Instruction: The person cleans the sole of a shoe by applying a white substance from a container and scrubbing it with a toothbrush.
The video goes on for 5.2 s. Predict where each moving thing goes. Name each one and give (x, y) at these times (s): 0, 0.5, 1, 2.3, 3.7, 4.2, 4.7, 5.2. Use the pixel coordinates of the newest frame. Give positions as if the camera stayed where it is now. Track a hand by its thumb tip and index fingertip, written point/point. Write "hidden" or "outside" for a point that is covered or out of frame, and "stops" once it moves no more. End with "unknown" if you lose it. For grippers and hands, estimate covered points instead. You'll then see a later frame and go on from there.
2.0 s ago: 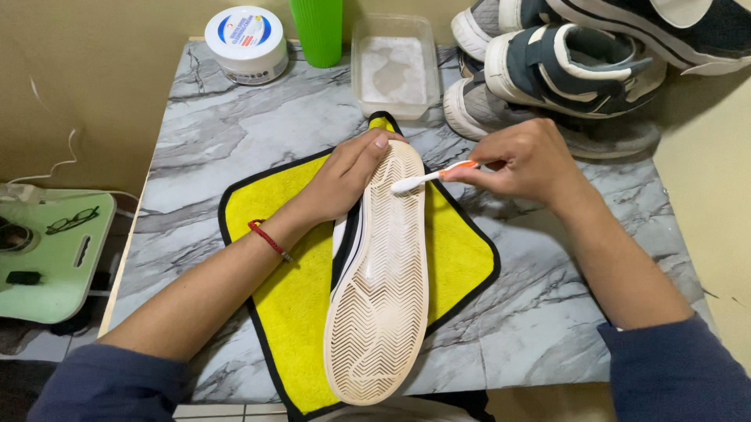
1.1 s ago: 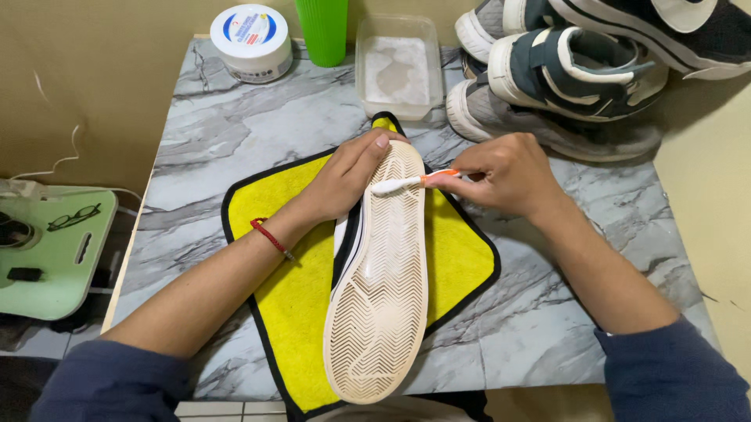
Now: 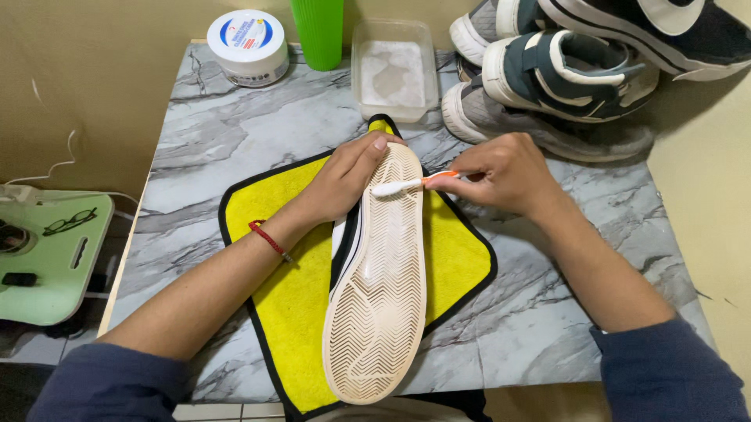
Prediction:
white and orange toothbrush: (422, 182) (438, 176) (415, 199) (420, 207) (409, 236) (426, 227) (405, 249) (422, 242)
right hand: (426, 186)/(452, 184) (441, 176)/(468, 179) (422, 200)/(449, 199) (425, 207)/(455, 204) (415, 234)/(449, 222) (432, 225)/(462, 214) (412, 250)/(451, 235) (426, 242)/(458, 229)

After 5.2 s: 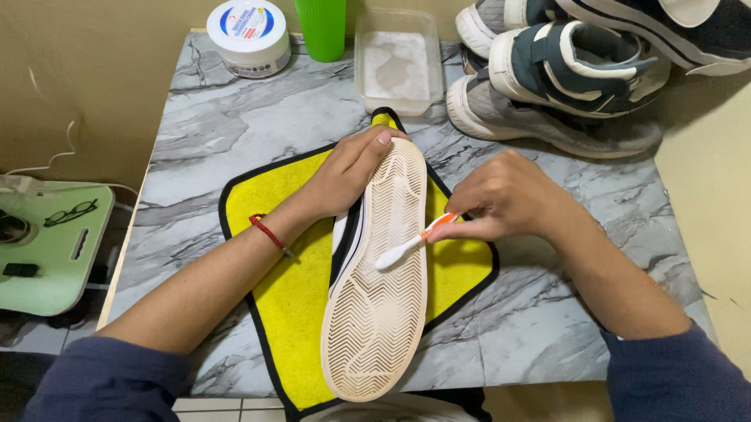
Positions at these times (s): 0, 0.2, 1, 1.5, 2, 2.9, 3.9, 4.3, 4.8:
white and orange toothbrush: (422, 237) (404, 252) (398, 247) (395, 252) (403, 261) (397, 257) (415, 254) (423, 267) (407, 263)
right hand: (426, 237)/(459, 224) (409, 252)/(444, 237) (407, 249)/(434, 229) (407, 256)/(440, 235) (414, 265)/(447, 250) (410, 264)/(449, 254) (427, 254)/(432, 254) (433, 265)/(430, 263) (419, 255)/(430, 261)

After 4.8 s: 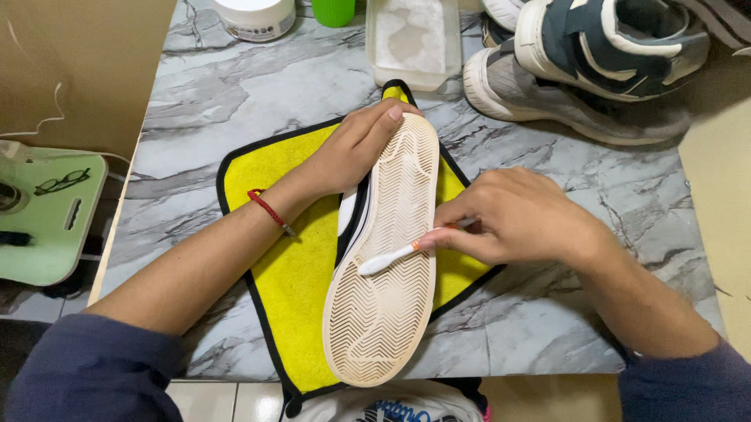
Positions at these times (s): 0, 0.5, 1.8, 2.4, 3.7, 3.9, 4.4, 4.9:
white and orange toothbrush: (414, 247) (415, 242) (429, 259) (439, 275) (411, 244) (408, 242) (419, 238) (416, 239)
right hand: (428, 240)/(439, 246) (427, 238)/(451, 247) (435, 268)/(499, 256) (442, 283)/(515, 273) (420, 250)/(465, 248) (419, 247)/(460, 247) (429, 242)/(447, 250) (427, 246)/(437, 250)

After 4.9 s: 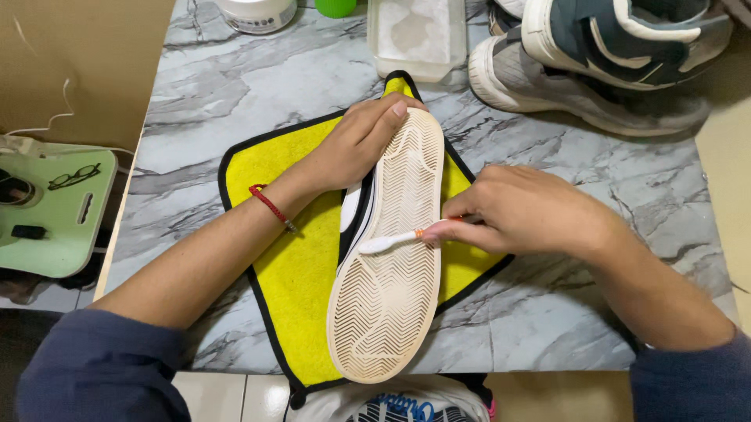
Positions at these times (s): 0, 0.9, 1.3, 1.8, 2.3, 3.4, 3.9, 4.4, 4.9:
white and orange toothbrush: (418, 234) (423, 232) (433, 240) (433, 240) (420, 228) (426, 229) (435, 234) (444, 229) (445, 239)
right hand: (428, 241)/(440, 245) (433, 242)/(444, 245) (443, 252)/(487, 257) (442, 250)/(488, 255) (430, 233)/(439, 238) (438, 237)/(436, 242) (446, 244)/(485, 251) (457, 239)/(484, 247) (457, 246)/(512, 249)

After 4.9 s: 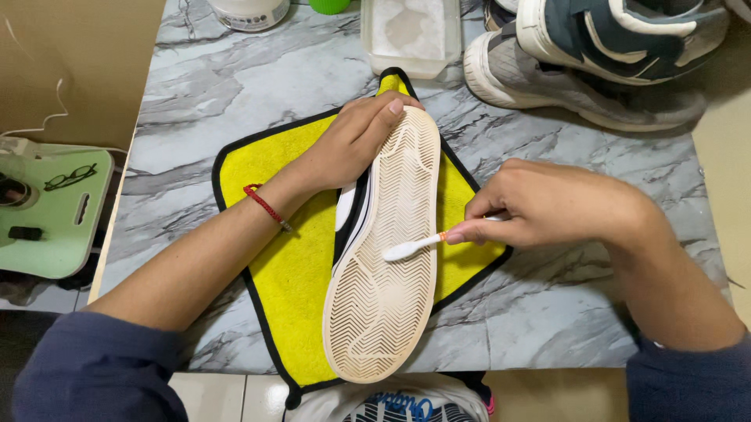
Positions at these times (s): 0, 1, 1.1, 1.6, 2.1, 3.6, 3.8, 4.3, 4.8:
white and orange toothbrush: (441, 237) (417, 220) (416, 220) (420, 226) (433, 233) (432, 222) (420, 214) (425, 215) (427, 216)
right hand: (453, 244)/(508, 246) (427, 226)/(431, 232) (427, 225)/(433, 231) (431, 231)/(427, 238) (443, 241)/(491, 249) (449, 224)/(441, 233) (430, 218)/(426, 222) (438, 218)/(431, 222) (443, 217)/(428, 224)

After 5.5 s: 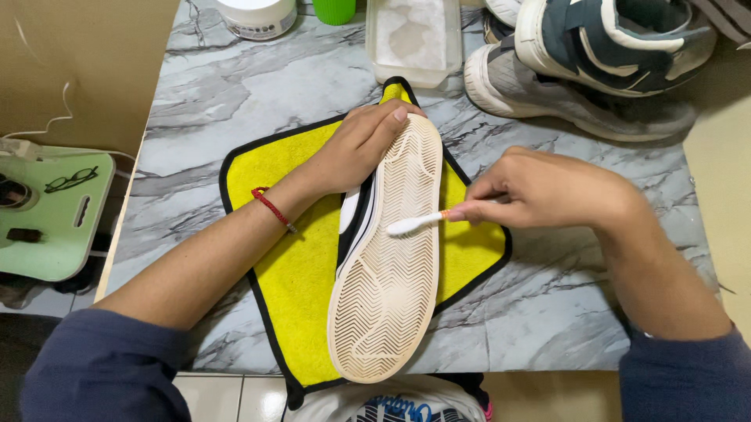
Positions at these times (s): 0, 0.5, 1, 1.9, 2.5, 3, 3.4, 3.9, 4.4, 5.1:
white and orange toothbrush: (444, 215) (441, 211) (433, 208) (438, 203) (437, 208) (424, 219) (424, 227) (439, 224) (447, 223) (433, 240)
right hand: (458, 223)/(473, 234) (453, 216)/(474, 227) (445, 212)/(462, 222) (442, 209)/(457, 222) (442, 212)/(458, 224) (428, 224)/(460, 235) (435, 233)/(428, 236) (454, 233)/(449, 240) (462, 227)/(478, 240) (443, 249)/(452, 261)

